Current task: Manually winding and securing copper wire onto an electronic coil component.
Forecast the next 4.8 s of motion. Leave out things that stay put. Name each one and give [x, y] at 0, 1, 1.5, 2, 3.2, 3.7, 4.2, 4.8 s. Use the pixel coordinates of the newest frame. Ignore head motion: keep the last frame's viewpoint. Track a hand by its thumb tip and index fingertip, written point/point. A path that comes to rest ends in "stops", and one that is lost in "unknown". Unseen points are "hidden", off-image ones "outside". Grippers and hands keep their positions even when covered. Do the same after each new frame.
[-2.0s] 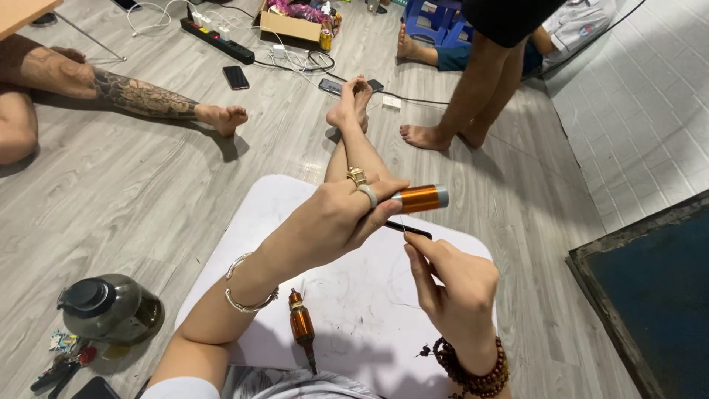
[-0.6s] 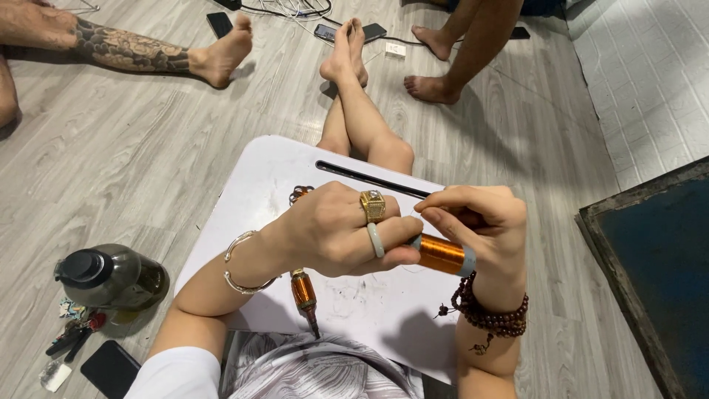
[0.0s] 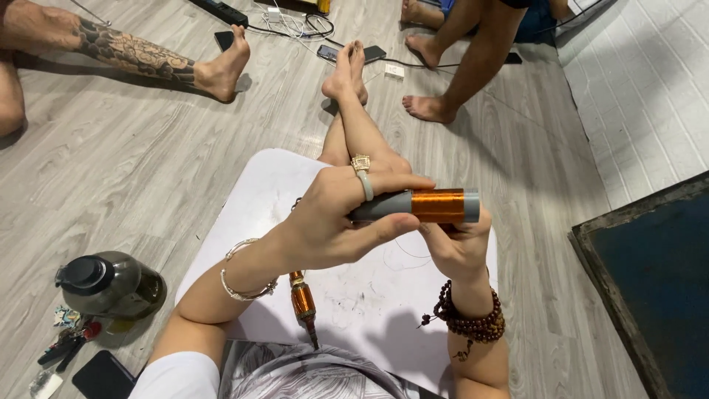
gray tube wound with copper wire: [417, 206] [419, 197] [392, 169] [385, 167] [381, 154] [383, 150] [382, 150] [378, 147]
left hand: [413, 227]/[428, 187] [404, 212]/[412, 203] [377, 169]/[407, 140] [382, 185]/[403, 138] [377, 180]/[401, 131] [386, 173]/[399, 114] [390, 173]/[415, 110] [377, 177]/[397, 121]
right hand: [414, 217]/[417, 211] [421, 204]/[412, 206] [415, 211]/[411, 199] [412, 216]/[399, 212] [406, 234]/[404, 227] [409, 234]/[408, 226] [403, 248]/[402, 239] [402, 256]/[400, 246]

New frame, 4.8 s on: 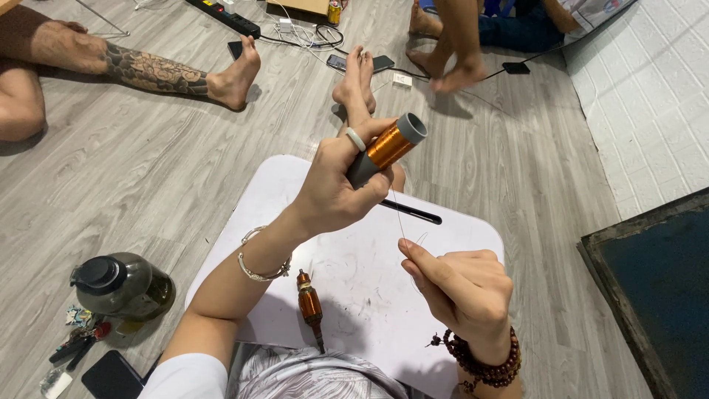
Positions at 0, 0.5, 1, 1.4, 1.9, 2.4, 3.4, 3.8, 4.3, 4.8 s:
gray tube wound with copper wire: [382, 152] [390, 151] [410, 171] [427, 220] [426, 268] [421, 264] [414, 200] [415, 202] [403, 173] [422, 231]
left hand: [382, 181]/[402, 127] [374, 158]/[405, 121] [409, 185]/[415, 158] [410, 232]/[421, 211] [408, 280]/[414, 257] [409, 283]/[415, 252] [412, 211]/[409, 184] [425, 230]/[417, 191] [397, 171]/[405, 165] [420, 218]/[401, 222]
right hand: [406, 258]/[404, 248] [414, 251]/[413, 242] [431, 242]/[432, 237] [450, 232]/[457, 227] [451, 225]/[455, 216] [441, 216]/[428, 217] [397, 205]/[402, 181] [411, 212]/[396, 225] [413, 209]/[404, 206] [442, 204]/[436, 206]

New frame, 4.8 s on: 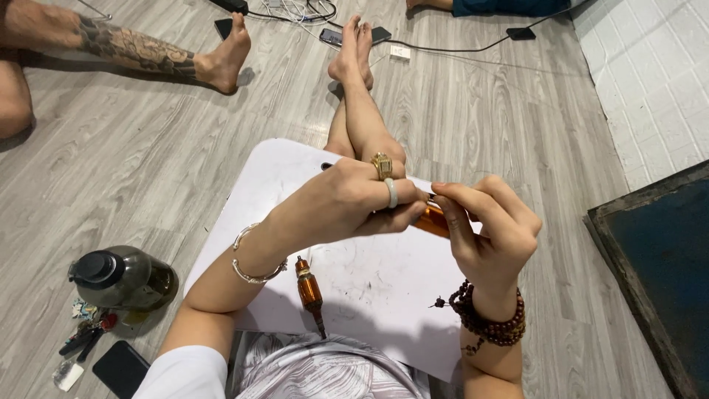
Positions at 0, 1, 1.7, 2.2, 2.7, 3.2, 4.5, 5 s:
gray tube wound with copper wire: [420, 216] [420, 167] [420, 213] [432, 235] [436, 206] [425, 160] [421, 163] [414, 167]
left hand: [417, 203]/[398, 208] [410, 186]/[417, 149] [417, 199]/[409, 198] [423, 233]/[419, 225] [420, 214]/[429, 190] [412, 176]/[414, 153] [413, 175]/[418, 151] [409, 182]/[425, 140]
right hand: [441, 186]/[435, 189] [402, 194]/[405, 194] [445, 192]/[436, 200] [445, 196]/[441, 201] [442, 203]/[428, 209] [418, 182]/[414, 184] [420, 188]/[414, 190] [421, 183]/[416, 181]

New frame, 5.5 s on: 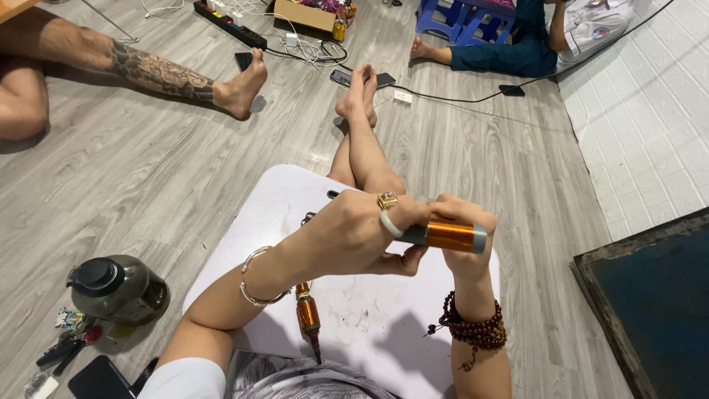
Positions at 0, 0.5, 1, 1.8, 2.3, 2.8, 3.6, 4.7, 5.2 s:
gray tube wound with copper wire: [430, 234] [433, 240] [426, 236] [425, 260] [410, 230] [375, 188] [412, 200] [351, 172] [391, 176]
left hand: [421, 242]/[429, 215] [420, 246]/[439, 226] [416, 239]/[424, 221] [416, 263]/[424, 252] [403, 237]/[416, 215] [373, 204]/[372, 172] [406, 207]/[415, 182] [340, 183]/[355, 148] [391, 185]/[391, 156]
right hand: [433, 232]/[426, 215] [420, 229]/[413, 222] [427, 241]/[419, 207] [416, 226]/[415, 229] [398, 205]/[396, 203] [392, 203]/[376, 196] [403, 218]/[398, 214] [383, 209]/[386, 217] [434, 189]/[417, 170]

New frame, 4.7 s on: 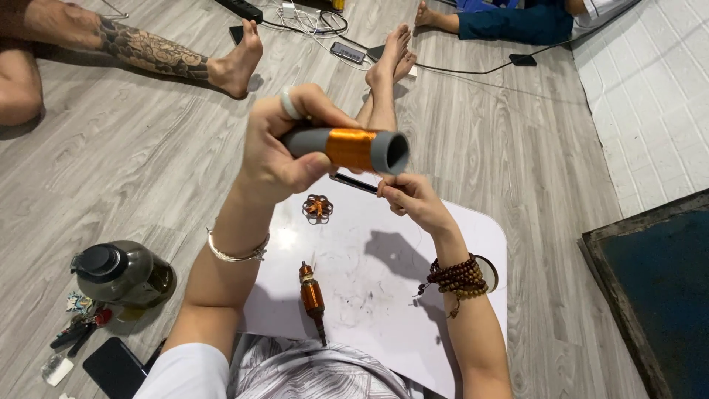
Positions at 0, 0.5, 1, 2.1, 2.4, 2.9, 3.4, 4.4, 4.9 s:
gray tube wound with copper wire: [343, 147] [387, 151] [410, 178] [418, 218] [416, 240] [416, 278] [358, 163] [404, 179] [403, 181]
left hand: [331, 159]/[347, 121] [387, 161]/[387, 130] [405, 189]/[408, 164] [406, 229]/[423, 204] [406, 248]/[422, 227] [409, 295]/[425, 261] [359, 188]/[355, 142] [405, 190]/[407, 163] [402, 190]/[405, 167]
right hand: [384, 188]/[387, 196] [436, 166]/[417, 147] [393, 193]/[397, 176] [391, 187]/[401, 182] [398, 168]/[398, 173] [408, 162]/[407, 161] [418, 175]/[417, 177] [402, 186]/[394, 196] [407, 177]/[400, 177]

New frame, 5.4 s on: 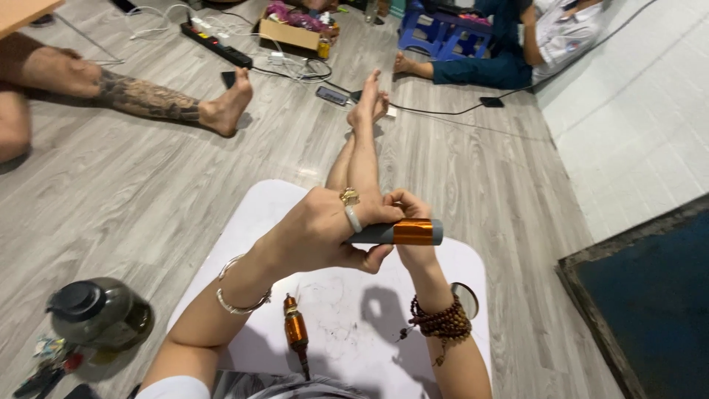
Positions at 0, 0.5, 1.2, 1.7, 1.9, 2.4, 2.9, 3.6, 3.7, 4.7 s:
gray tube wound with copper wire: [394, 232] [379, 254] [334, 248] [340, 234] [374, 239] [383, 212] [386, 201] [405, 264] [406, 265] [395, 231]
left hand: [386, 239]/[396, 219] [374, 267]/[382, 238] [331, 268]/[338, 228] [340, 243]/[343, 217] [369, 247]/[381, 226] [379, 225]/[381, 196] [375, 220]/[389, 191] [389, 271]/[401, 255] [390, 274]/[401, 259] [384, 239]/[398, 219]
right hand: [387, 202]/[387, 207] [390, 198]/[389, 200] [411, 197]/[407, 197] [407, 199]/[411, 178] [433, 187]/[430, 161] [379, 229]/[374, 251] [384, 249]/[381, 239] [431, 232]/[422, 237] [430, 231]/[423, 237] [391, 241]/[393, 255]

